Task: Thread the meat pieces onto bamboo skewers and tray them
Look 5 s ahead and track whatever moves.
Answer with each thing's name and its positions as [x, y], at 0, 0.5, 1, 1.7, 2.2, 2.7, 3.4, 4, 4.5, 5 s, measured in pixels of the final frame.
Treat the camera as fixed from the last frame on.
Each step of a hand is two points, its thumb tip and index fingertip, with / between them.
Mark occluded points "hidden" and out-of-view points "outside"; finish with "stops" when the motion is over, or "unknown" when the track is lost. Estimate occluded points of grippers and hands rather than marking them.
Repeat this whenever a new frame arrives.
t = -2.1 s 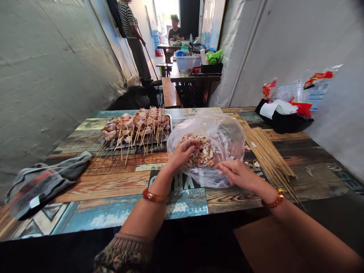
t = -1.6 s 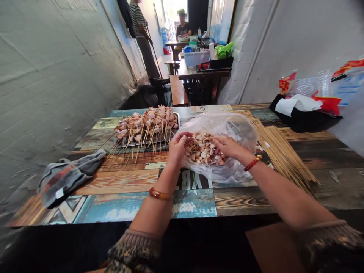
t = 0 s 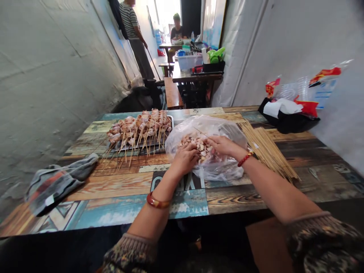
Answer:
translucent plastic bag of meat pieces: [205, 146] [205, 145] [203, 142] [205, 143] [209, 140] stops
bamboo skewer: hidden [202, 130] [211, 129] [229, 127] [226, 159] [227, 160] [223, 168] stops
small pale meat piece: hidden hidden hidden hidden [209, 145] [211, 142] [200, 141] [201, 145] [196, 143] [198, 140]
left hand: [199, 156]/[202, 156] [191, 140]/[197, 136] [196, 137]/[194, 132] [232, 181]/[234, 167] [209, 146]/[210, 145] [211, 142]/[211, 144] [201, 141]/[197, 141] [205, 144]/[201, 140] [197, 139]/[193, 141] [200, 141]/[198, 139]
right hand: [208, 140]/[206, 144] [207, 132]/[201, 130] [207, 126]/[201, 125] [222, 127]/[215, 123] [215, 139]/[209, 136] [217, 139]/[210, 134] [207, 146]/[201, 142] [205, 148]/[199, 144] [208, 149]/[201, 140] [207, 154]/[199, 144]

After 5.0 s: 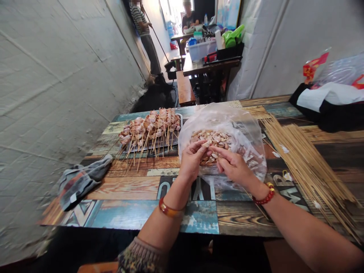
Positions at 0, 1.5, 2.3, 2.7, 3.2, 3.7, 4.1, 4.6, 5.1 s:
bamboo skewer: [236, 177] [240, 184] [241, 184] [240, 185] [240, 186] [240, 189] [241, 184] [237, 184] [233, 184]
small pale meat piece: [208, 144] [207, 144] [209, 146] [209, 144] [210, 145] [212, 146] [217, 148] [210, 148] [211, 150]
left hand: [209, 146]/[208, 142] [209, 146]/[204, 146] [210, 149]/[208, 149] [211, 149]/[207, 147] [211, 149]/[208, 149] [212, 151]/[210, 152] [216, 153]/[215, 152] [211, 146]/[214, 149] [210, 146]/[215, 152]
right hand: [219, 160]/[209, 148] [217, 160]/[208, 148] [219, 159]/[212, 140] [219, 158]/[213, 140] [218, 157]/[213, 140] [218, 157]/[214, 144] [219, 153]/[215, 146] unknown

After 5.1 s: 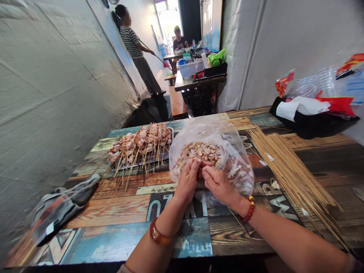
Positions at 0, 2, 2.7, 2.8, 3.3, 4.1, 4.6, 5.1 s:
bamboo skewer: [224, 198] hidden [229, 185] [229, 185] [227, 185] [227, 187] [227, 192] [228, 195]
small pale meat piece: [201, 165] hidden [215, 151] [216, 150] [213, 151] [212, 153] [206, 159] [203, 162]
left hand: [199, 160]/[205, 166] [199, 157]/[195, 155] [190, 158]/[191, 153] [195, 161]/[199, 154] [210, 172]/[210, 175] [198, 162]/[198, 157] [195, 159]/[193, 157] [193, 158]/[195, 157]

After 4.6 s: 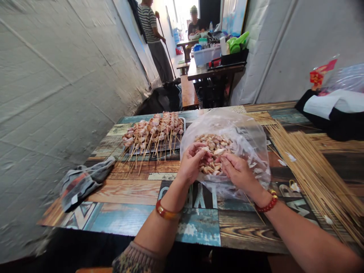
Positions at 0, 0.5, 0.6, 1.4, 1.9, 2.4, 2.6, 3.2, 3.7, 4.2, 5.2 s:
small pale meat piece: [220, 151] [216, 154] [214, 155] [213, 156] stops
right hand: [220, 158]/[216, 165] [218, 161]/[214, 168] [217, 162]/[213, 169] [217, 162]/[213, 168] [215, 164]/[212, 171] stops

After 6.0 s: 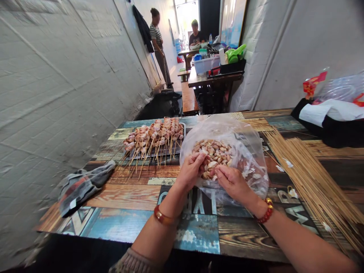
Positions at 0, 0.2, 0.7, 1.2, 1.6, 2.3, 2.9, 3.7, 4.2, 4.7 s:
bamboo skewer: [239, 200] [239, 200] [237, 199] [238, 198] [239, 200] [237, 198] [236, 199] [240, 188] [239, 182] [239, 178]
small pale meat piece: [212, 164] [213, 164] [214, 164] [216, 159] [212, 163] [218, 160] [216, 164] [228, 156] hidden hidden
small pinkish meat piece: [204, 153] [205, 153] [207, 155] [213, 160] hidden hidden hidden hidden hidden hidden
left hand: [207, 154]/[210, 160] [208, 154]/[210, 161] [212, 155]/[213, 165] [216, 159]/[215, 166] [212, 157]/[212, 159] [217, 159]/[222, 157] [216, 156]/[218, 159] [191, 165]/[192, 165] [219, 166]/[224, 166] [220, 161]/[219, 161]
right hand: [215, 171]/[212, 178] [215, 170]/[212, 178] [216, 170]/[214, 177] [217, 166]/[218, 176] [215, 167]/[213, 176] [219, 166]/[219, 175] [216, 169]/[218, 180] [227, 154]/[223, 163] [231, 152]/[224, 161] [235, 150]/[226, 156]

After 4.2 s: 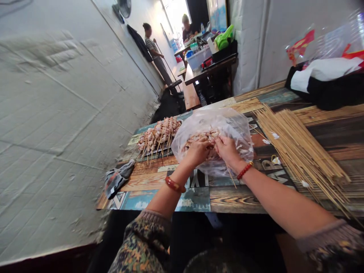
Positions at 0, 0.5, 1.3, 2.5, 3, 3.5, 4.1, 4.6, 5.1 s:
bamboo skewer: [224, 159] [225, 156] [221, 164] [221, 170] [223, 167] stops
left hand: [208, 149]/[214, 148] [209, 145]/[209, 145] [193, 142]/[194, 138] [188, 140]/[188, 142] [187, 140]/[187, 141] [196, 147]/[199, 147] [189, 142]/[188, 136] [198, 148]/[201, 146] [188, 139]/[190, 145]
right hand: [213, 135]/[211, 144] [217, 133]/[213, 140] [202, 148]/[204, 155] [202, 151]/[202, 158] [206, 144]/[207, 150] stops

